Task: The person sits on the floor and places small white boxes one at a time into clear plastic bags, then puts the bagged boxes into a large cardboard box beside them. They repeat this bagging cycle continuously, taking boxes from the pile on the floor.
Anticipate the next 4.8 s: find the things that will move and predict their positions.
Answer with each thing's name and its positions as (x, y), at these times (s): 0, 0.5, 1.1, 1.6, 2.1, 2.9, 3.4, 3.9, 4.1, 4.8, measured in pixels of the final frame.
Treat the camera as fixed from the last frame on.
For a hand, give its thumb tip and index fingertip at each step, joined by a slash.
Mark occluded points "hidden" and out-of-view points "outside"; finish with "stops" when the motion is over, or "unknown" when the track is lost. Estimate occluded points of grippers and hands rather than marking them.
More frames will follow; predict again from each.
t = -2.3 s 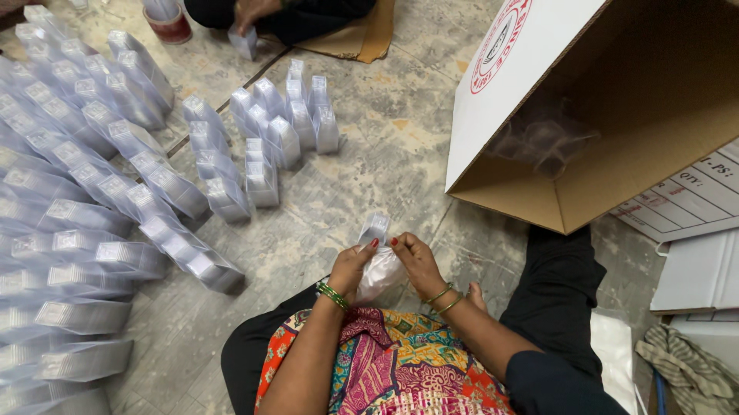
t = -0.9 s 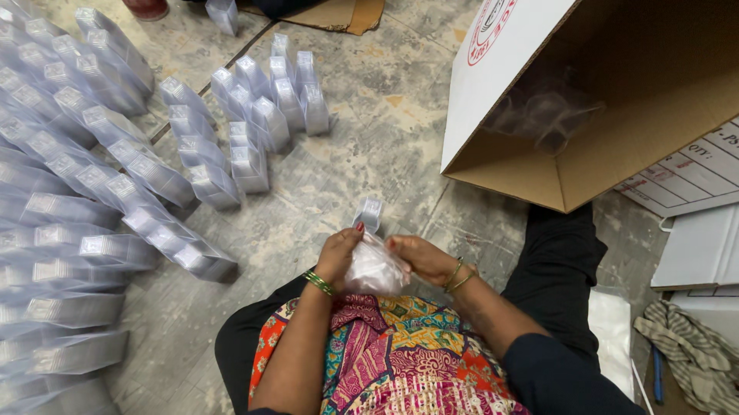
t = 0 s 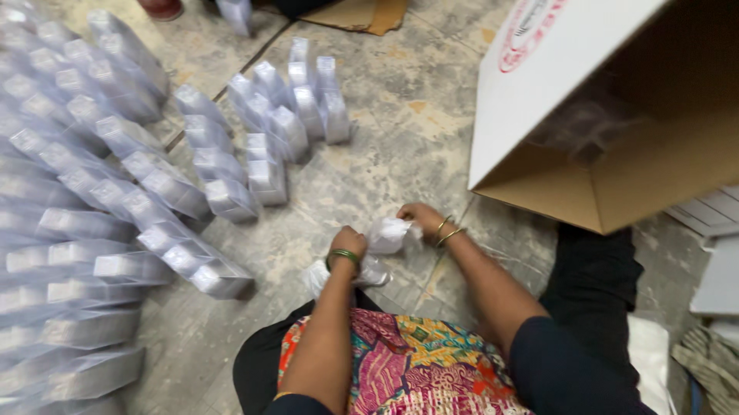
stack of clear plastic boxes: (389, 234) (411, 248) (416, 257) (387, 253) (375, 252) (387, 275) stops
stack of clear plastic boxes: (335, 118) (337, 118) (416, 203) (420, 203) (398, 254) (399, 265) stops
bundle of clear plastic bags: (337, 276) (337, 276) (337, 276) (337, 276) (337, 276) (370, 305) (406, 331) (409, 337) (412, 347) (406, 396)
clear plastic bag: (390, 235) (410, 248) (416, 259) (386, 256) (375, 256) (388, 282) stops
clear plastic bag: hidden hidden hidden hidden hidden hidden (402, 299) (401, 300) (404, 304) (402, 345)
left hand: (362, 231)/(354, 233) (387, 252)/(381, 242) (383, 237)/(380, 247) (364, 239)/(356, 240) (359, 244)/(352, 239) (318, 258)/(337, 252) (398, 284)/(400, 277) (388, 277)/(396, 287) (386, 281)/(397, 285) (384, 304)/(383, 319)
right hand: (393, 225)/(389, 220) (323, 124)/(322, 86) (406, 216)/(417, 183) (405, 222)/(421, 186) (384, 274)/(387, 236) (425, 306)/(412, 270) (413, 283)/(416, 286) (416, 280)/(418, 283) (422, 283)/(421, 289) (434, 324)/(421, 321)

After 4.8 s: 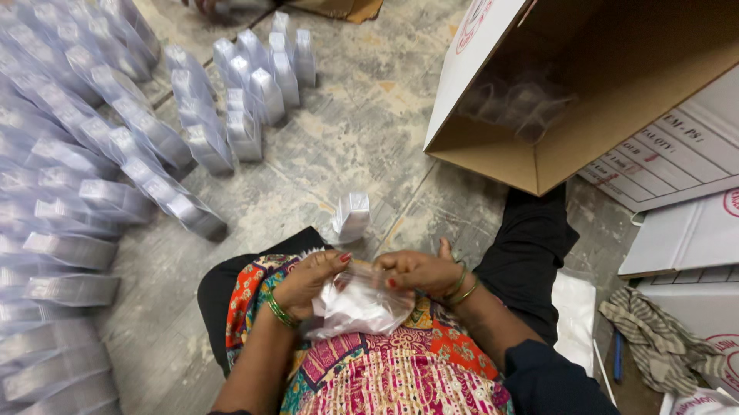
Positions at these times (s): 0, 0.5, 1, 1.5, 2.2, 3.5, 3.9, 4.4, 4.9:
stack of clear plastic boxes: (343, 220) (347, 222) (349, 224) (347, 226) (486, 121) hidden hidden hidden hidden
stack of clear plastic boxes: (356, 216) (356, 216) (359, 214) (360, 220) (504, 110) hidden hidden hidden hidden
stack of clear plastic boxes: (267, 96) (267, 96) (267, 96) (267, 96) (267, 96) (267, 96) (278, 105) (298, 144) (331, 205)
stack of clear plastic boxes: (285, 81) (285, 81) (285, 81) (285, 81) (285, 81) (285, 81) (293, 91) (311, 140) hidden
bundle of clear plastic bags: (352, 311) (339, 251) (356, 255) stops
clear plastic bag: (343, 225) (347, 225) (349, 226) (347, 228) (486, 122) hidden hidden hidden hidden
clear plastic bag: (361, 295) (352, 227) (355, 225) (351, 224) (490, 119) hidden hidden hidden hidden
left hand: (347, 258)/(346, 273) (326, 201)/(331, 198) (328, 222)/(323, 221) (341, 239)/(340, 203) (337, 243)/(344, 230) (380, 245)/(381, 243) (390, 246)/(393, 246) (384, 240)/(387, 239) (368, 237)/(369, 230)
right hand: (391, 274)/(381, 275) (374, 197)/(373, 193) (355, 224)/(356, 191) (341, 245)/(345, 228) (450, 172)/(454, 165) (308, 131)/(309, 86) (283, 127)/(280, 95) (309, 163)/(307, 129) (342, 220)/(336, 186)

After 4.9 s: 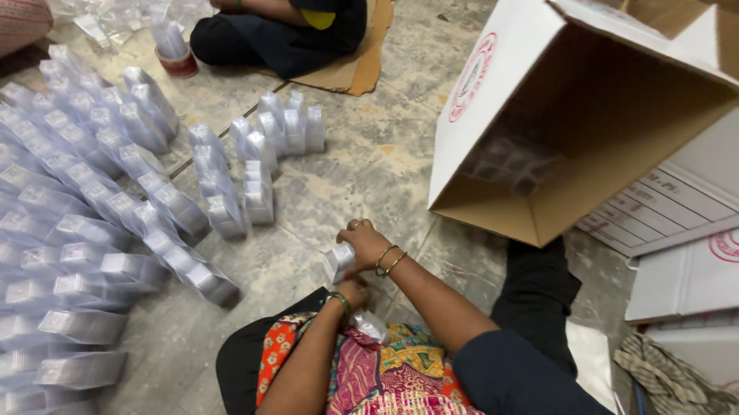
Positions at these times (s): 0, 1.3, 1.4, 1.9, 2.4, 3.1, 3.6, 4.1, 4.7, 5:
stack of clear plastic boxes: (338, 263) (336, 262) (336, 262) (336, 262) (336, 262) (336, 262) (336, 262) (337, 262) (426, 254) (400, 247)
stack of clear plastic boxes: hidden (404, 276) (404, 276) (404, 276) (404, 276) (404, 276) (399, 289) (385, 296) (393, 288) (384, 290)
bundle of clear plastic bags: (369, 326) (403, 314) (406, 313) (403, 315) (410, 325) (408, 326) (388, 319) stops
clear plastic bag: hidden (396, 298) (397, 299) (396, 302) (401, 310) (415, 309) (396, 293) (385, 299) (392, 291) (384, 292)
left hand: (373, 292)/(373, 284) (381, 280)/(381, 283) (379, 279)/(381, 284) (376, 283)/(379, 291) (380, 289)/(386, 300) (393, 298)/(394, 303) (375, 281)/(370, 284) (374, 300)/(373, 291) (372, 288)/(365, 287) (365, 293)/(358, 292)
right hand: (348, 276)/(341, 242) (402, 276)/(406, 289) (405, 278)/(408, 288) (407, 279)/(404, 286) (411, 280)/(409, 285) (456, 288)/(438, 280) (401, 279)/(403, 273) (335, 278)/(319, 238) (424, 269)/(433, 244) (390, 254)/(405, 228)

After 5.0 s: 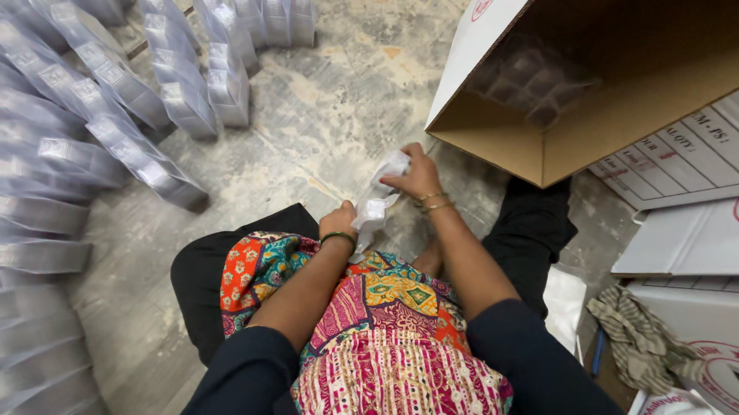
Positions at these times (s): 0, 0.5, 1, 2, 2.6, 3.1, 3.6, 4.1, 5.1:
stack of clear plastic boxes: (391, 171) (391, 185) (378, 194) (378, 199) (378, 199) (378, 199) (371, 206) (368, 213) (475, 102)
stack of clear plastic boxes: (372, 213) (370, 216) (360, 205) (365, 204) (365, 204) (365, 204) (360, 214) (358, 217) (462, 103)
bundle of clear plastic bags: (363, 241) (363, 241) (363, 241) (370, 249) (375, 250) (361, 287) (357, 250) stops
clear plastic bag: (372, 216) (369, 218) (360, 209) (364, 207) (364, 207) (364, 207) (360, 217) (358, 219) (464, 103)
clear plastic bag: hidden hidden hidden (369, 232) (373, 230) (372, 270) (368, 211) (363, 216) (470, 101)
left hand: (353, 214)/(346, 212) (351, 223)/(344, 215) (344, 198)/(336, 196) (358, 215)/(361, 213) (358, 211)/(362, 223) (364, 228)/(370, 239) (349, 195)/(343, 204) (334, 206)/(330, 206) (351, 223)/(348, 221)
right hand: (382, 177)/(402, 151) (384, 200)/(403, 178) (375, 220)/(375, 182) (388, 215)/(391, 220) (396, 214)/(397, 215) (399, 248)/(394, 248) (387, 195)/(388, 193) (351, 237)/(359, 216) (474, 90)/(472, 85)

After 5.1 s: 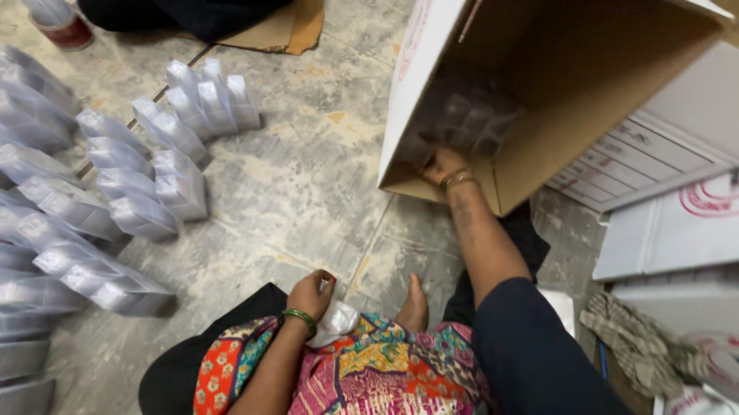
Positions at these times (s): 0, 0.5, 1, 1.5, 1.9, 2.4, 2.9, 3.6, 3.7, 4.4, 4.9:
stack of clear plastic boxes: (244, 103) (244, 103) (244, 103) (258, 99) (279, 127) (313, 216) (317, 247) (357, 278) (370, 292) stops
stack of clear plastic boxes: (217, 108) (217, 108) (217, 108) (240, 108) (261, 134) (297, 203) (311, 228) stops
stack of clear plastic boxes: hidden (192, 108) (192, 108) (218, 105) (231, 137) (282, 207) (275, 239) stops
stack of clear plastic boxes: hidden hidden hidden hidden (259, 143) (303, 224) (300, 259) stops
bundle of clear plastic bags: (335, 323) (335, 323) (335, 323) (335, 323) (335, 323) (335, 323) (335, 323) (335, 321) (336, 328) (358, 336) (369, 327)
left hand: (334, 282)/(330, 280) (383, 290)/(380, 289) (411, 302)/(406, 302) (421, 309)/(416, 310) (413, 290)/(409, 291) (388, 258)/(386, 260) (352, 259)/(351, 264) (310, 261)/(320, 259) (306, 259)/(318, 254) (341, 293)/(342, 284) (350, 290)/(352, 289)
right hand: (422, 133)/(419, 128) (450, 166)/(454, 173) unknown

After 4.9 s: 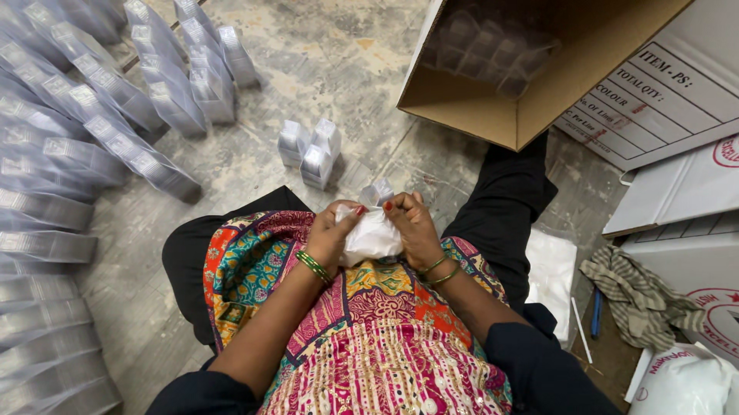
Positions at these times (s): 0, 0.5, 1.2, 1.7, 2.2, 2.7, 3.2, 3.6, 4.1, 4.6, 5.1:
stack of clear plastic boxes: (376, 195) (376, 195) (376, 195) (362, 200) (365, 199) (359, 196) (362, 198) (361, 196) (354, 183) stops
stack of clear plastic boxes: (327, 137) (327, 137) (327, 137) (327, 137) (327, 137) (372, 159) (392, 173) (383, 178) (367, 181) stops
bundle of clear plastic bags: (371, 236) (372, 250) (352, 231) (352, 231) (352, 231) (352, 231) (352, 231) (352, 231) (352, 231) (368, 238) (368, 240)
clear plastic bag: (372, 225) (374, 237) (376, 210) (362, 210) (366, 205) (362, 202) (363, 201) (361, 199) (353, 186) stops
left hand: (359, 212)/(361, 213) (358, 217)/(362, 224) (363, 188)/(363, 190) (343, 206)/(338, 209) (349, 216)/(348, 209) (372, 226)/(349, 198) (371, 223)/(356, 194) (369, 222)/(354, 191) (337, 194)/(322, 181) (359, 196)/(351, 176) (353, 202)/(359, 213)
right hand: (386, 205)/(387, 214) (384, 224)/(385, 231) (397, 202)/(401, 196) (373, 201)/(372, 191) (342, 155)/(342, 126) (373, 173)/(378, 142) (390, 195)/(399, 167) (385, 209)/(384, 175) (389, 200)/(393, 158) (381, 206)/(386, 206) (386, 204)/(390, 210)

